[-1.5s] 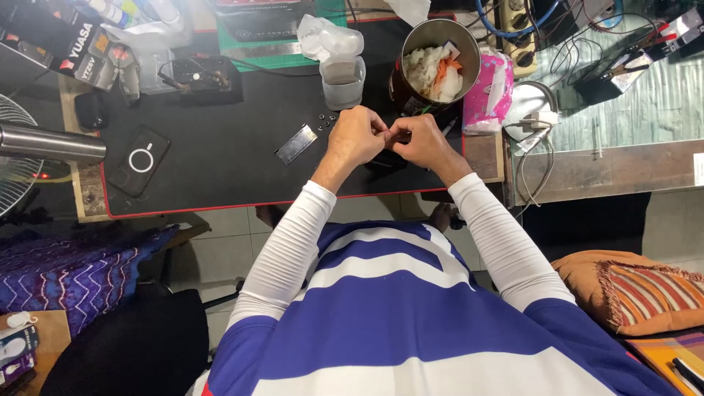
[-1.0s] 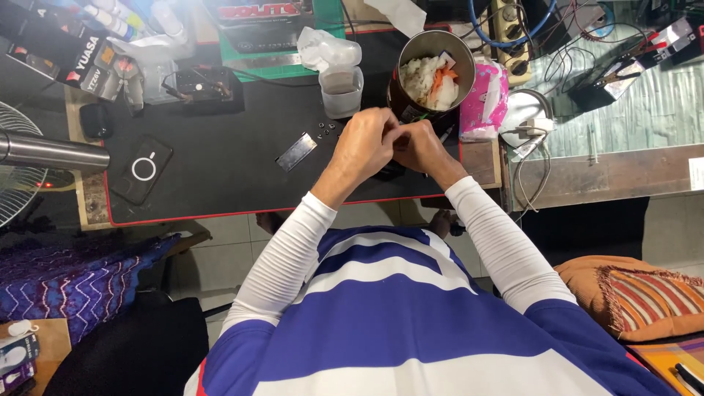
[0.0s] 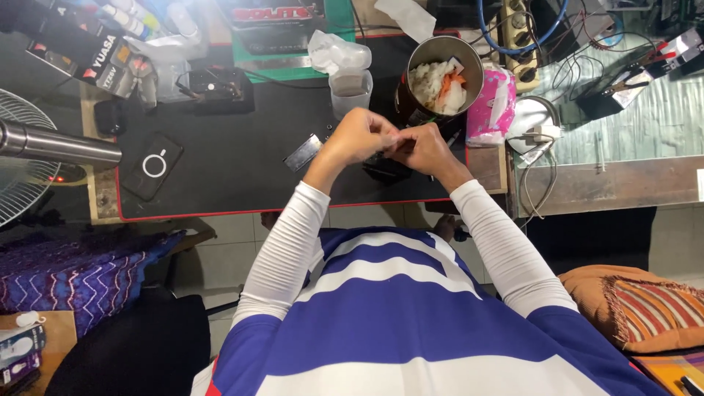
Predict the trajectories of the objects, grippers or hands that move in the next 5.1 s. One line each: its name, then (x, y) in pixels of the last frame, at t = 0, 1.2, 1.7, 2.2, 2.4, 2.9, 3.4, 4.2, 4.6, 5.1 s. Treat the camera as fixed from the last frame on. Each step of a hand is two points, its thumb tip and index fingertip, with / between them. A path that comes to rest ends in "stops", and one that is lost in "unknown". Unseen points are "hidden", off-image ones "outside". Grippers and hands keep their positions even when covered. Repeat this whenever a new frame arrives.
right hand: (387, 148)/(390, 151) (390, 150)/(383, 149) (393, 147)/(392, 154) (391, 147)/(385, 151) (387, 147)/(391, 157) (390, 149)/(390, 155) (386, 151)/(399, 160) (387, 156)/(402, 159) (386, 150)/(399, 161) (384, 150)/(387, 158)

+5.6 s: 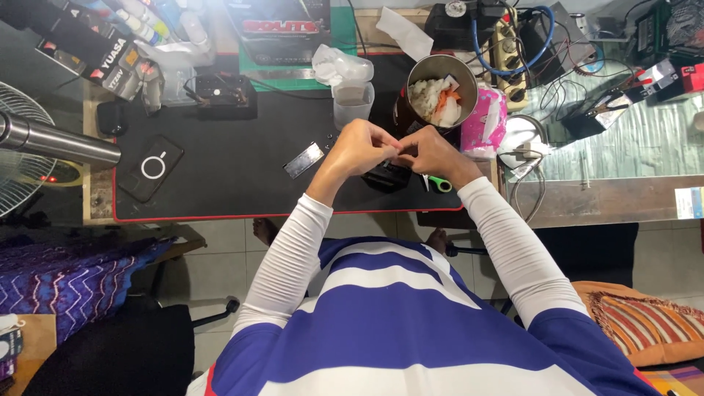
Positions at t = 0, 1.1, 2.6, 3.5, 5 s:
small clear plastic syringe: (396, 155) (398, 152) hidden (394, 154) (448, 138)
left hand: (393, 154)/(399, 147) (390, 152)/(398, 148) (397, 154)/(402, 148) (370, 160)/(379, 141) (447, 130)/(455, 122)
right hand: (391, 160)/(395, 162) (392, 158)/(394, 162) (388, 159)/(406, 163) (403, 161)/(392, 133) (434, 170)/(447, 135)

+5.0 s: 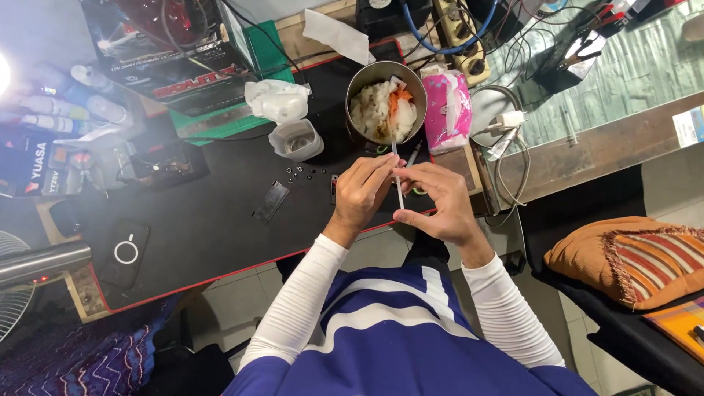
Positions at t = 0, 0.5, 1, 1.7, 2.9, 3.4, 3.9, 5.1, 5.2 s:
small clear plastic syringe: (397, 176) (395, 167) (392, 160) (396, 152) (406, 157) (407, 153) (401, 159) (410, 166) (406, 161)
left hand: (395, 167)/(400, 158) (393, 162)/(397, 153) (393, 154)/(395, 147) (398, 148)/(400, 141) (396, 148)/(411, 142) (399, 149)/(409, 145) (385, 143)/(399, 138) (404, 161)/(416, 155) (403, 162)/(410, 155)
right hand: (391, 216)/(397, 172) (392, 191)/(395, 167) (388, 173)/(393, 162) (392, 155)/(396, 150) (415, 168)/(416, 164) (415, 161)/(413, 159) (412, 174)/(414, 174) (424, 169)/(421, 168) (410, 166)/(413, 163)

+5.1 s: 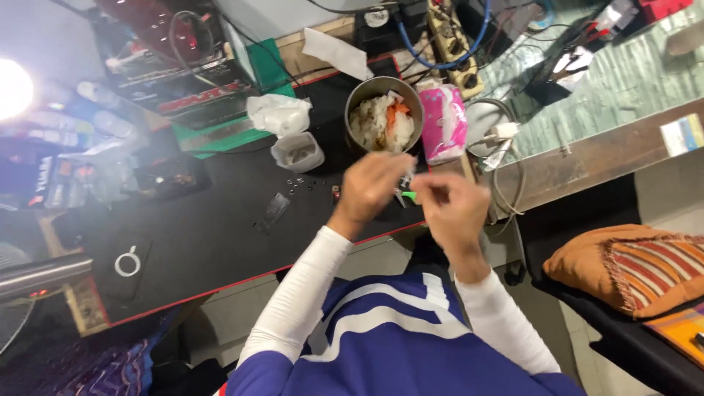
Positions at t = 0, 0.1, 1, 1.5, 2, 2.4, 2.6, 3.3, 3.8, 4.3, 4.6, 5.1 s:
small clear plastic syringe: (408, 174) (404, 169) (369, 197) (369, 198) (369, 200) (367, 205) (366, 207) (369, 208) (364, 207) (363, 208) (365, 209) (368, 203)
left hand: (402, 169)/(413, 163) (401, 170)/(407, 164) (373, 199)/(368, 196) (373, 198)/(370, 198) (373, 200)/(369, 198) (370, 206)/(368, 203) (367, 208)/(366, 205) (368, 207)/(367, 206) (369, 205)/(369, 205) (366, 203)/(368, 208) (368, 208)/(372, 209) (371, 204)/(370, 202)
right hand: (421, 177)/(418, 175) (408, 174)/(411, 171) (371, 198)/(370, 192) (372, 199)/(371, 196) (369, 203)/(370, 199) (369, 203)/(370, 201) (370, 204)/(369, 202) (368, 201)/(367, 202) (366, 210)/(370, 208) (366, 209)/(366, 208) (365, 207)/(367, 208) (371, 202)/(369, 202)

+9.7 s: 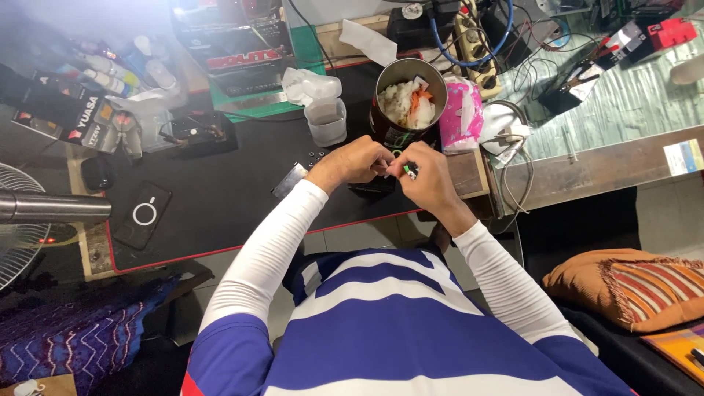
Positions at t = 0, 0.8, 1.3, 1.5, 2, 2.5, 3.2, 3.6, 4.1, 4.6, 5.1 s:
right hand: (397, 169)/(398, 175) (391, 161)/(400, 172) (396, 169)/(401, 177) (398, 166)/(401, 174) (389, 164)/(396, 164) (388, 162)/(391, 163) (388, 168)/(389, 165) (386, 165)/(390, 167) (385, 161)/(390, 164) (387, 167)/(390, 169) (389, 166)/(389, 167)

